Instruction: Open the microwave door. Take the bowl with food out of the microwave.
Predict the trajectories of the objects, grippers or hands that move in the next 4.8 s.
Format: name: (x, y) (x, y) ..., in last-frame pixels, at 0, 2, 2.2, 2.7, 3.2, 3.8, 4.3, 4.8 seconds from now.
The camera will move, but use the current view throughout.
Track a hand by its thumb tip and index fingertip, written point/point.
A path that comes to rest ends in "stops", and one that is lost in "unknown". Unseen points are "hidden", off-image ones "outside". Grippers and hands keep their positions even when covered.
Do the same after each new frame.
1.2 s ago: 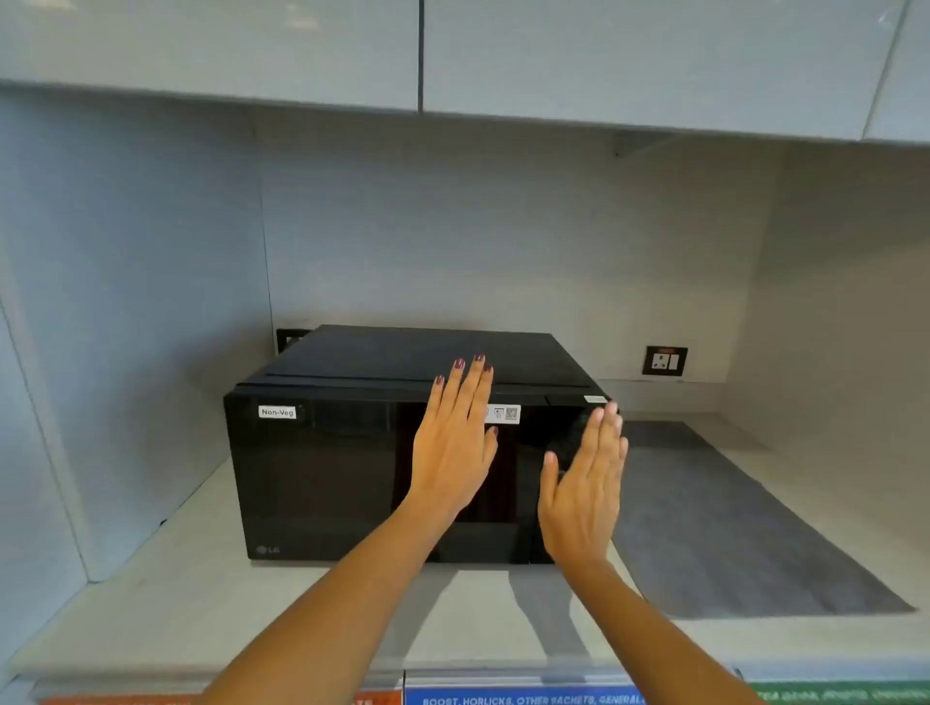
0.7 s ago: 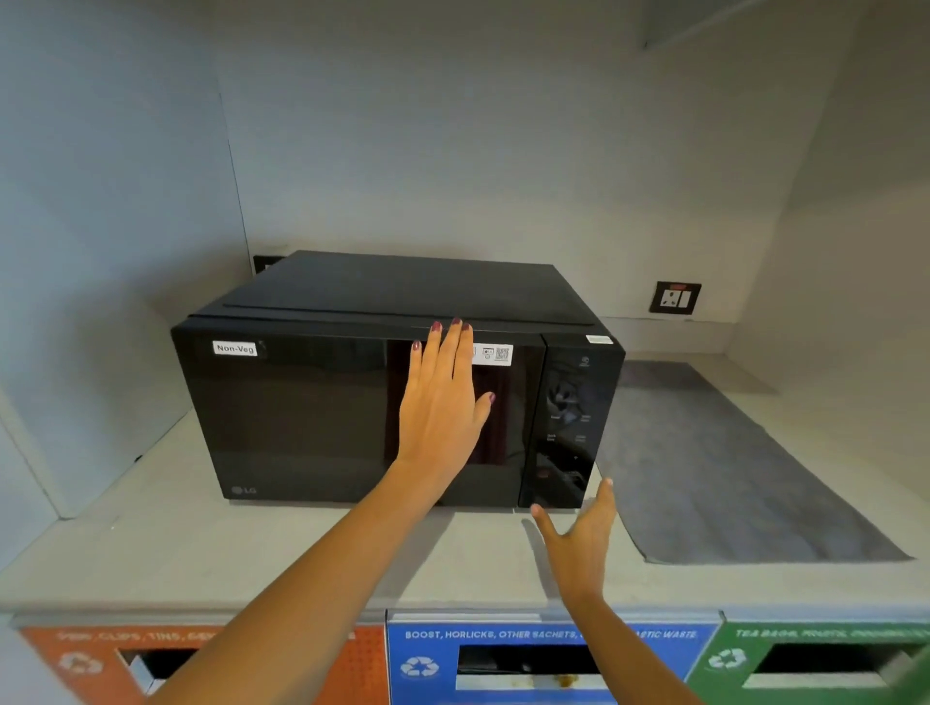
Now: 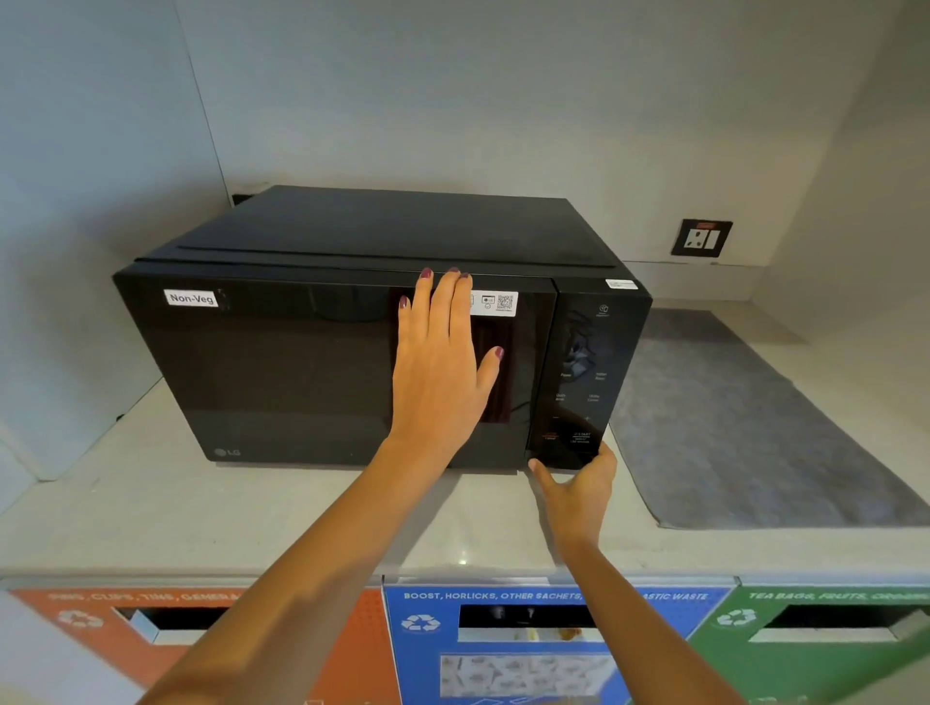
black microwave door: (353, 375) (177, 549) (120, 542) (84, 466) stops
left hand: (497, 341)/(462, 278) (29, 606)/outside outside outside (221, 460)/(167, 403) (356, 365)/(317, 330) (381, 364)/(350, 315) (379, 361)/(361, 322)
right hand: (535, 456)/(589, 440) (13, 483)/outside outside outside (352, 420)/(340, 385) (395, 368)/(422, 331) (387, 369)/(411, 321) (390, 365)/(407, 325)

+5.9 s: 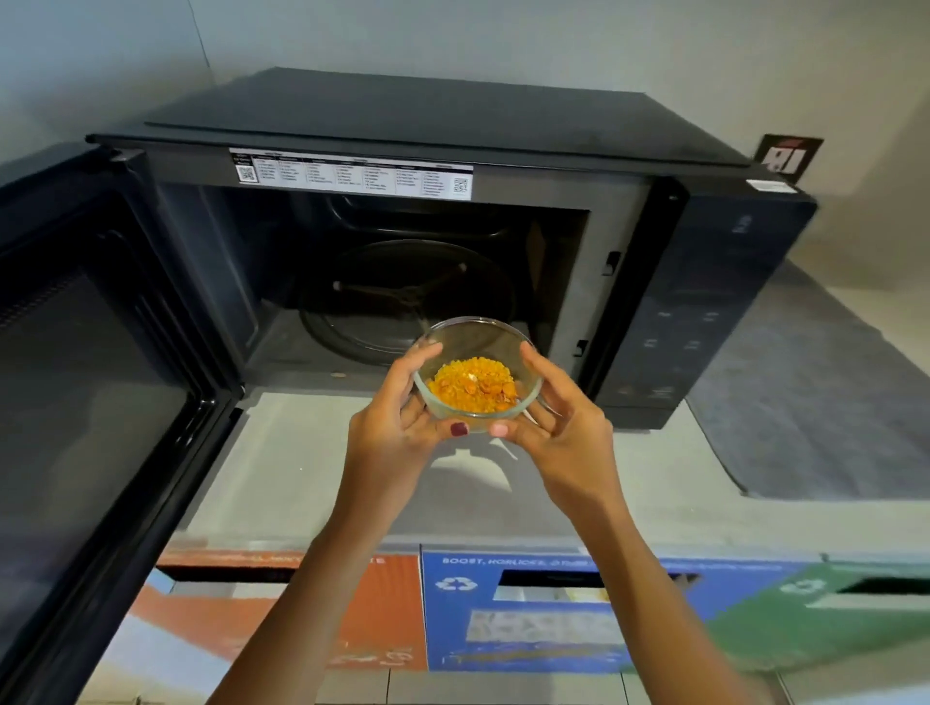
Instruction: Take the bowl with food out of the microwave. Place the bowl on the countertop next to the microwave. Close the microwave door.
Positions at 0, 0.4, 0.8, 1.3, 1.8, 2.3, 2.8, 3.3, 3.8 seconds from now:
small glass bowl of yellow food: (477, 375) (629, 436) (786, 435) (853, 385) stops
left hand: (473, 413)/(443, 343) (629, 487)/(598, 402) (777, 479)/(755, 400) (848, 409)/(834, 347) (830, 399)/(815, 343) (837, 368)/(809, 328) (751, 405)/(781, 376) (500, 434)/(532, 464) unknown
right hand: (488, 430)/(520, 350) (640, 499)/(679, 417) (795, 502)/(841, 430) (859, 426)/(904, 380) (860, 416)/(899, 374) (917, 404)/outside (870, 456)/(881, 424) (575, 508)/(568, 460) outside

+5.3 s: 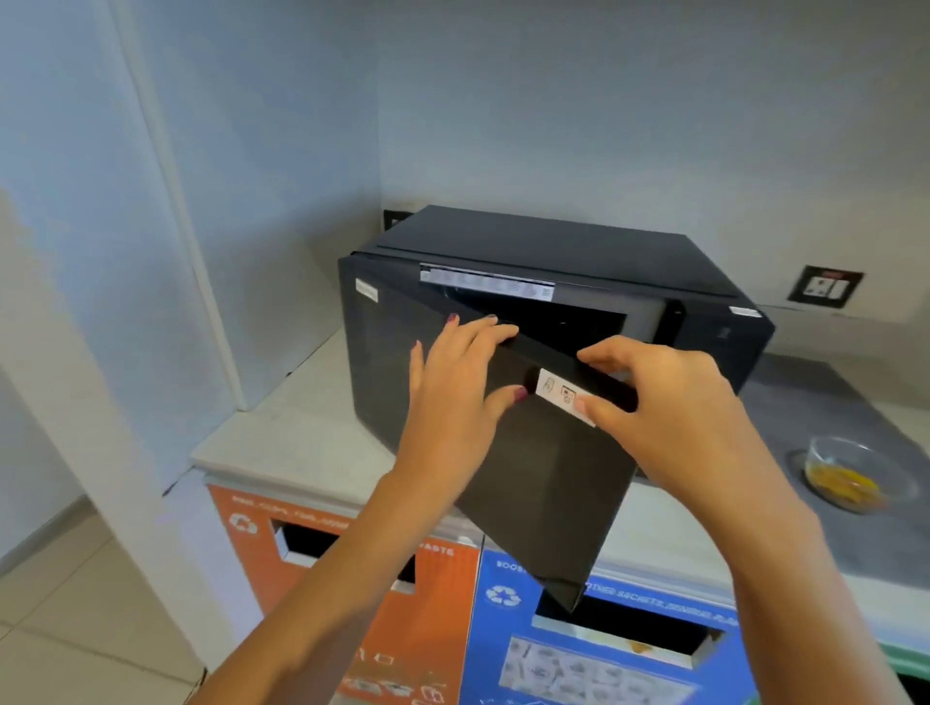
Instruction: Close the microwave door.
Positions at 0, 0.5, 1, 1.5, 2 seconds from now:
black microwave door: (472, 422) (481, 384) (476, 378) (471, 379) (478, 376)
left hand: (518, 382)/(512, 321) (537, 347)/(549, 291) (543, 323)/(537, 273) (541, 317)/(536, 276) (546, 316)/(540, 276)
right hand: (571, 396)/(575, 341) (633, 343)/(633, 304) (613, 335)/(631, 281) (618, 336)/(628, 287) (609, 319)/(630, 285)

